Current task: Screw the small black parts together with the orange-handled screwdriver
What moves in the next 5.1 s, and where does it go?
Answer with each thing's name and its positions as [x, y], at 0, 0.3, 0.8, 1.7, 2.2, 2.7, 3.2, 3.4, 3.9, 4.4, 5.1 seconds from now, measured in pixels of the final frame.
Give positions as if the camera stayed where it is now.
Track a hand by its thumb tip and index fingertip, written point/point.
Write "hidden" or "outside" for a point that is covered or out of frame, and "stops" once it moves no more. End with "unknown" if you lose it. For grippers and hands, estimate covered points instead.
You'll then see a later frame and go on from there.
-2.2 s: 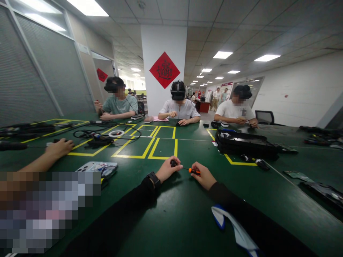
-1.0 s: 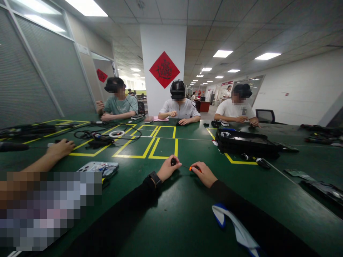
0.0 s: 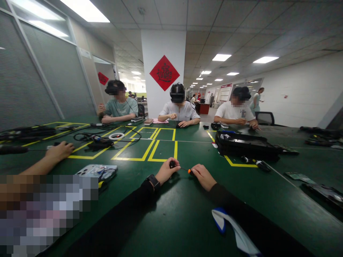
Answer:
right hand: [194, 170]/[191, 173] [192, 176]/[192, 170] [193, 174]/[192, 171] [193, 173]/[192, 166] [254, 220]/[249, 214] [201, 176]/[200, 172] [233, 186]/[233, 185] [253, 206]/[248, 202] [200, 169]/[197, 168] [190, 175]/[191, 171] [191, 173]/[190, 176]

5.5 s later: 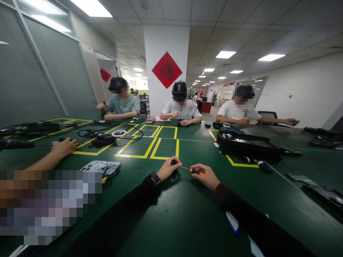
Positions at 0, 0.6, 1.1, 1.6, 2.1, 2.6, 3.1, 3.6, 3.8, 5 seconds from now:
right hand: [194, 175]/[192, 168] [192, 174]/[190, 171] [194, 172]/[191, 172] [194, 173]/[192, 173] [195, 171]/[193, 170] [195, 172]/[193, 170] [195, 169]/[193, 177] [193, 172]/[193, 177] [194, 172]/[193, 173] [193, 173]/[193, 170]

